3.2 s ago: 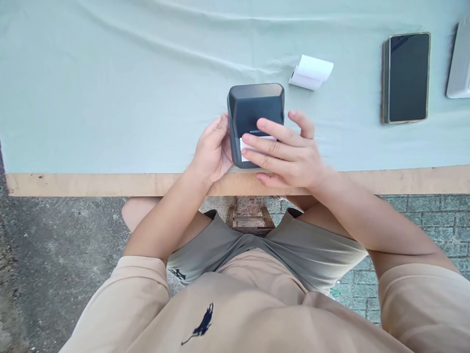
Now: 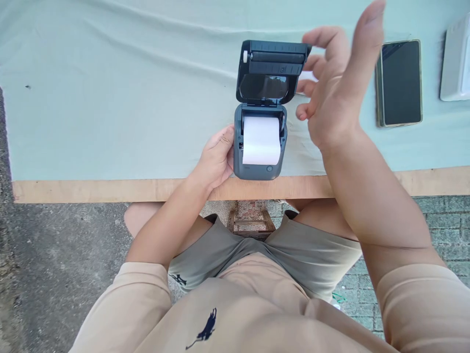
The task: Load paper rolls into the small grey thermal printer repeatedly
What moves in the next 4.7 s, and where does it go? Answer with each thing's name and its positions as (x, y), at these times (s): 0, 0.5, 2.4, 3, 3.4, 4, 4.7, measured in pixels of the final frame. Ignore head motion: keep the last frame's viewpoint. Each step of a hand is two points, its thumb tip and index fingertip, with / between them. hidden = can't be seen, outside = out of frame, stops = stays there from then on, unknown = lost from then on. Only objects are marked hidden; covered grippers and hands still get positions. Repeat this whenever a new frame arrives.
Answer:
thin white paper roll: (261, 138) (260, 139) (379, 52) (343, 78) (342, 79) (338, 80) (338, 80)
thick white paper roll: (308, 76) (308, 76) (308, 76) (308, 76) (308, 76) (318, 63) (263, 169)
right hand: (365, 8)/(298, 51) (270, 126)/(266, 129) (354, 76)/(364, 42) (325, 105)/(345, 57) (308, 96)/(307, 60) (310, 97)/(306, 71) (261, 165)/(249, 157)

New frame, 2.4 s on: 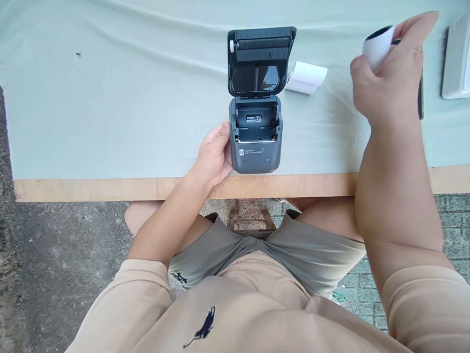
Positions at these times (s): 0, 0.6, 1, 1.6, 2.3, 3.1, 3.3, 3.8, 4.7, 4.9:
thin white paper roll: (379, 48) (343, 75) (341, 75) (337, 75) stops
thick white paper roll: (306, 78) (306, 78) (306, 78) (317, 59) (262, 167) (267, 115) (266, 115) (260, 121) (257, 136) (255, 136)
right hand: (354, 73)/(365, 39) (325, 103)/(345, 54) (307, 94)/(307, 58) (309, 94)/(305, 67) (260, 162)/(248, 155) (273, 111)/(253, 100) (277, 116)/(262, 107) (269, 117)/(265, 123) (254, 163)/(256, 153) (258, 153)/(253, 152)

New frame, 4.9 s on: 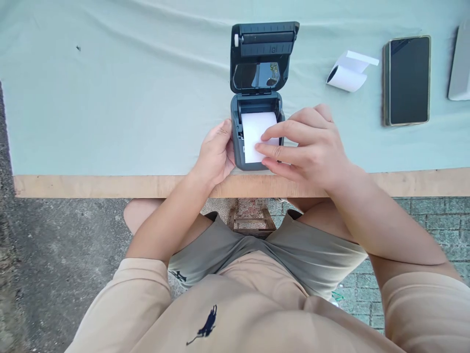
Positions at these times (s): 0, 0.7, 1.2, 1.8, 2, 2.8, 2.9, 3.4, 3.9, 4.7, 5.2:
thick white paper roll: (260, 134) (261, 137) (262, 138) (264, 154) (264, 154) (261, 154) (261, 153) (262, 154) (261, 153) (260, 156) (264, 139)
left hand: (229, 116)/(243, 123) (257, 148)/(249, 123) (257, 146)/(251, 125) (250, 131)/(252, 123) (250, 131)/(252, 125) (232, 113)/(245, 126) (234, 114)/(246, 125) (233, 112)/(247, 123) (237, 114)/(246, 123) (233, 116)/(243, 126) (236, 119)/(248, 125)
right hand: (262, 152)/(257, 151) (284, 132)/(280, 127) (276, 97)/(279, 98) (264, 139)/(264, 97) (265, 137)/(265, 97) (261, 163)/(264, 76) (261, 164)/(264, 74) (252, 156)/(267, 78) (266, 140)/(263, 91) (264, 148)/(256, 100) (294, 54)/(283, 105)

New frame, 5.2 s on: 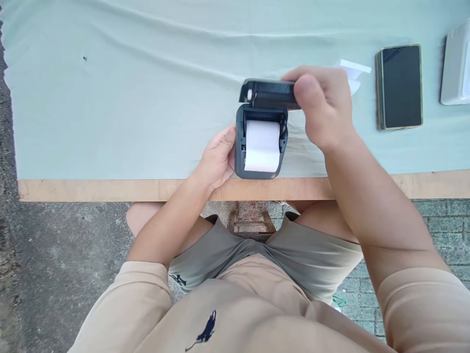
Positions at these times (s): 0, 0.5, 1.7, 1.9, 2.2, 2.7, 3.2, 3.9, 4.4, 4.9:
thin white paper roll: (352, 77) (352, 77) (352, 77) (352, 77) (352, 77) (352, 77) (352, 77) (352, 77) (341, 91) hidden
thick white paper roll: (262, 143) (264, 140) (275, 127) (316, 120) (335, 91) (316, 91) (303, 96) stops
right hand: (287, 67)/(279, 111) (348, 12)/(271, 83) (277, 133)/(268, 123) (309, 105)/(306, 114) (325, 78)/(308, 86) (306, 105)/(314, 68) (300, 109)/(295, 96) (349, 89)/(367, 42) (340, 105)/(333, 89) (308, 113)/(310, 78)

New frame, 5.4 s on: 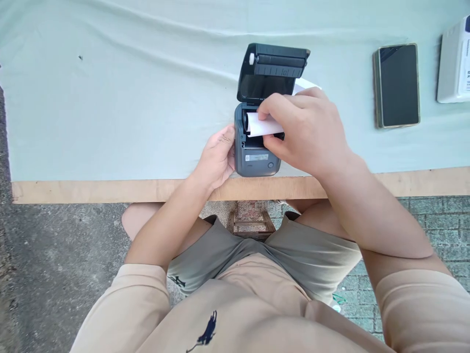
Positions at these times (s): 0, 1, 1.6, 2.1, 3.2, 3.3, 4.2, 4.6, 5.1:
thin white paper roll: (264, 124) (257, 140) (255, 140) (253, 141) (255, 143) (259, 145) (258, 155) stops
left hand: (234, 122)/(243, 127) (231, 122)/(242, 127) (230, 121)/(241, 129) (227, 120)/(241, 127) (258, 148)/(249, 129) (257, 149)/(249, 128) (249, 127)/(246, 125) (252, 131)/(247, 128) (246, 124)/(248, 126)
right hand: (278, 128)/(261, 124) (265, 139)/(258, 150) (254, 156)/(256, 162) (251, 158)/(256, 165) (300, 118)/(292, 109) (317, 87)/(319, 18) (258, 122)/(255, 98) (261, 126)/(261, 100) (263, 128)/(259, 96)

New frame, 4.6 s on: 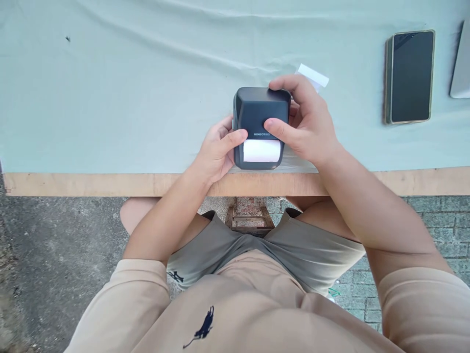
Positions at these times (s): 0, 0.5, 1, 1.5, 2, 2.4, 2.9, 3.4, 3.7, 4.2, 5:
thin white paper roll: (261, 150) (261, 150) (261, 151) (262, 151) (262, 151) (259, 154) (262, 150) (265, 139) (265, 139) (264, 133) (279, 115)
left hand: (253, 125)/(248, 121) (247, 117)/(249, 119) (241, 113)/(250, 119) (230, 111)/(248, 117) (230, 113)/(247, 118) (233, 113)/(245, 124) (234, 115)/(246, 123) (238, 119)/(250, 125) (237, 118)/(246, 127) (236, 113)/(245, 122) (234, 117)/(245, 123)
right hand: (263, 120)/(263, 91) (265, 121)/(261, 87) (266, 126)/(263, 92) (281, 103)/(265, 92) (281, 110)/(264, 89) (262, 147)/(255, 101) (265, 141)/(265, 97) unknown

